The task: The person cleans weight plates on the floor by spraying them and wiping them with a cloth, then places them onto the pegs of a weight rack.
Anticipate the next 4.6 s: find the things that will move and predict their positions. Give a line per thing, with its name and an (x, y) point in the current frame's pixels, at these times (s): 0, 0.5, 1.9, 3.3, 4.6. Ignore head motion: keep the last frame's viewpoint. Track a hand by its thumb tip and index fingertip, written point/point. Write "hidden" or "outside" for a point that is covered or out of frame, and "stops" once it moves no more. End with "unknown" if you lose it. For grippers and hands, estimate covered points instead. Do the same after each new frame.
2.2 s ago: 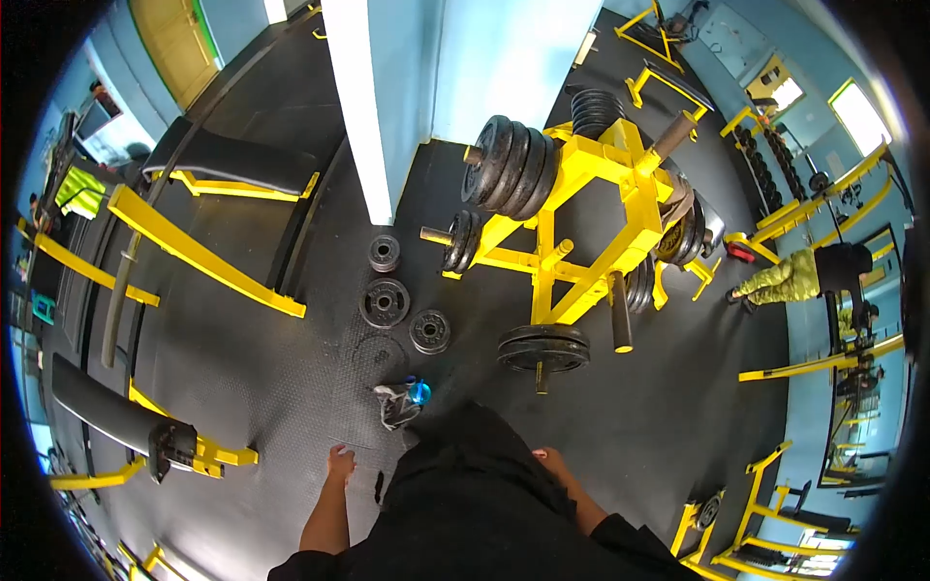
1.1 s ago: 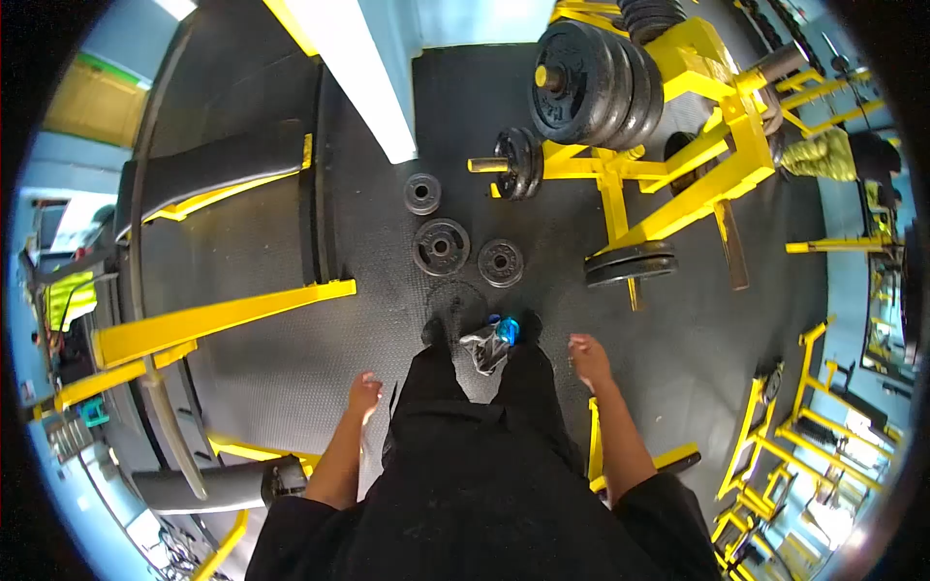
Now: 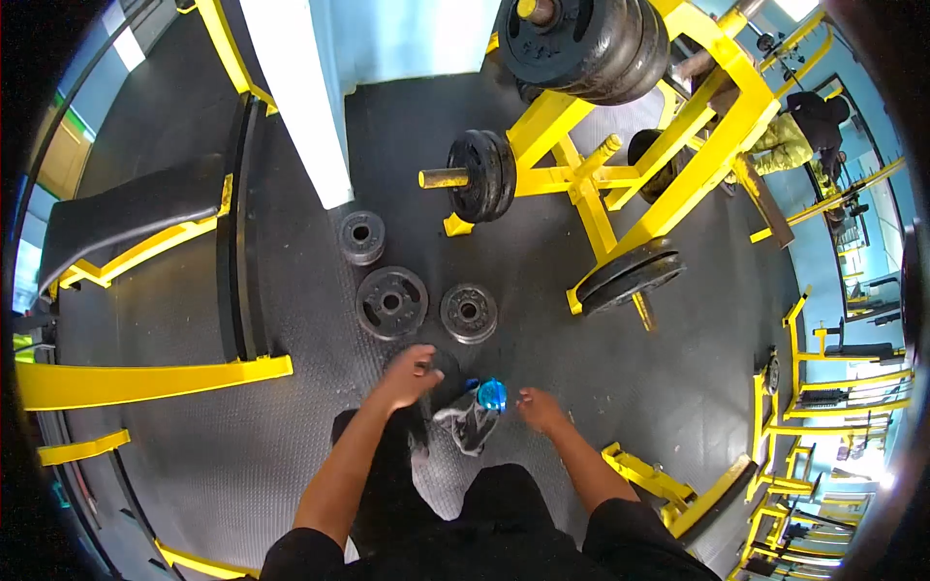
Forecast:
large black weight plate: (391, 302) (391, 302) (391, 302) (391, 302) (406, 325)
blue spray bottle: (491, 395) (491, 392) (450, 415) (416, 387) (522, 377)
left hand: (440, 377)/(430, 351) (487, 395)/(483, 367) (389, 365)/(376, 344) (369, 346)/(352, 329) (413, 365)/(402, 351)
right hand: (515, 405)/(522, 392) (484, 404)/(497, 391) (441, 393)/(441, 384) (403, 361)/(408, 362) (517, 377)/(531, 372)

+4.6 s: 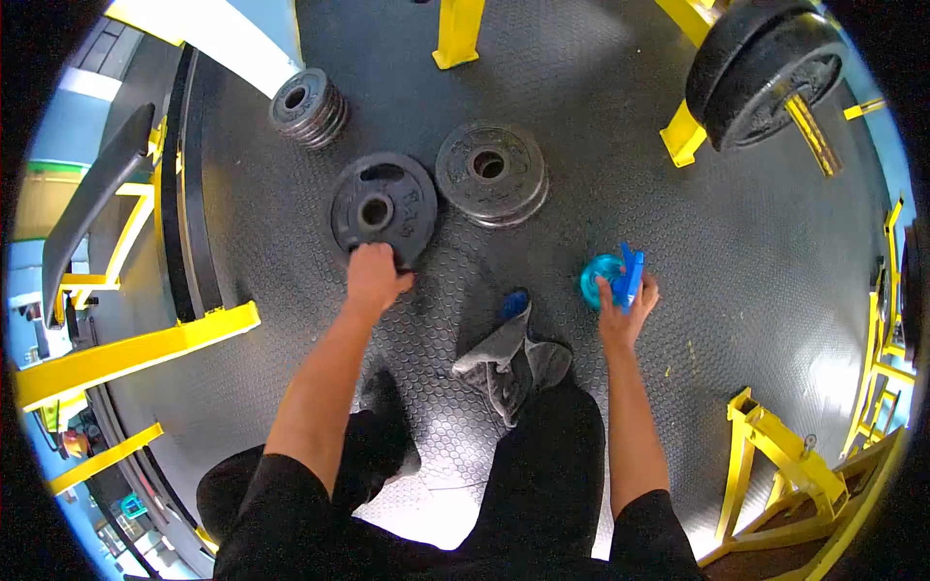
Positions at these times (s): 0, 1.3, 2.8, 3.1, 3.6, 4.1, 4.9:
large black weight plate: (379, 212) (424, 325) stops
gray and blue cloth: (509, 363) (505, 349) (454, 355) (453, 358) (447, 354) (441, 349) (425, 350)
left hand: (408, 281)/(385, 259) (405, 422)/(406, 358) (288, 356)/(279, 309) (281, 365)/(274, 317) (275, 362)/(271, 323) (298, 329)/(297, 281) (271, 309)/(272, 279)
right hand: (599, 283)/(625, 272) (529, 405)/(533, 389) (388, 375)/(375, 340) (434, 405)/(405, 385) (367, 295)/(380, 274) (458, 348)/(499, 348) (399, 393)/(395, 383)

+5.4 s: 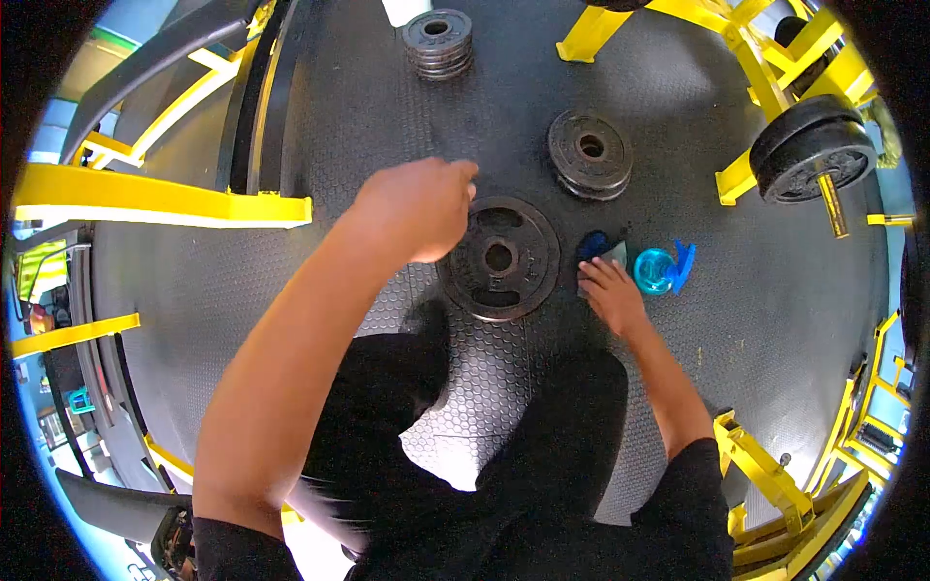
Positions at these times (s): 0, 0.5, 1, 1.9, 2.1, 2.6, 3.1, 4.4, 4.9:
large black weight plate: (498, 257) (500, 255) (501, 258) (517, 290) (532, 277) (507, 264) stops
blue spray bottle: (658, 270) (658, 270) (658, 270) (658, 270) (658, 270) (658, 270) (658, 266) (516, 381) (522, 350)
left hand: (466, 194)/(461, 178) (509, 333)/(500, 312) (521, 322)/(507, 305) (539, 303)/(524, 295) (516, 280)/(501, 262) (463, 262)/(451, 234) (509, 250)/(509, 221) (482, 167)/(476, 111) (463, 166)/(468, 124)
right hand: (591, 299)/(583, 284) (544, 313)/(559, 269) (552, 301)/(564, 270) (532, 281)/(542, 262) (568, 271)/(582, 251) (552, 260)/(570, 244) (654, 267)/(685, 256) (511, 345)/(518, 336) (517, 305)/(523, 305)

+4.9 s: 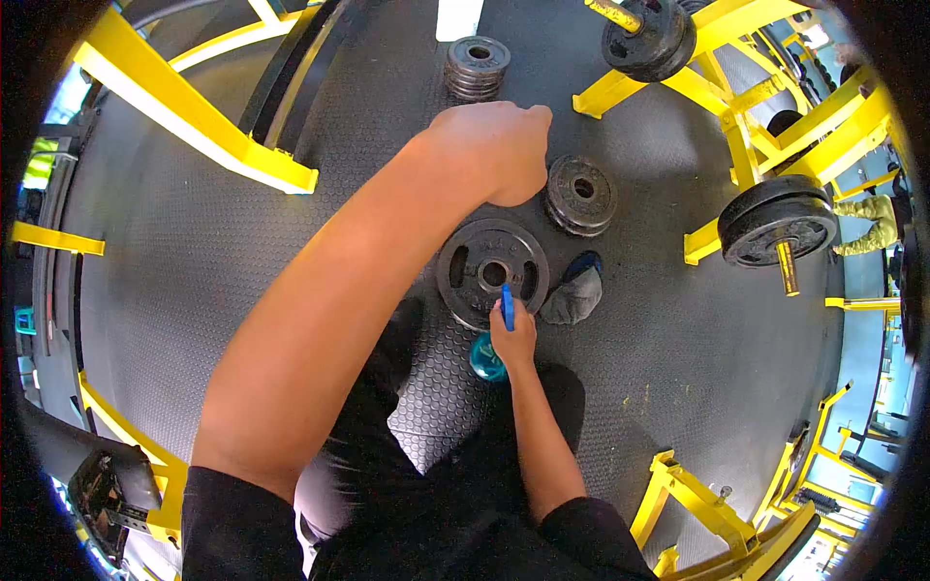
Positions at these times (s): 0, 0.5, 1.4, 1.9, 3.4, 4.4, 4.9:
blue spray bottle: (493, 350) (487, 345) (476, 372) (475, 368) (488, 379) (627, 317) (630, 319)
right hand: (497, 307)/(501, 309) (492, 312)/(498, 297) (478, 329)/(484, 333) (480, 330)/(488, 327) (501, 335)/(504, 337) (627, 311)/(642, 314) (581, 271)/(597, 287)

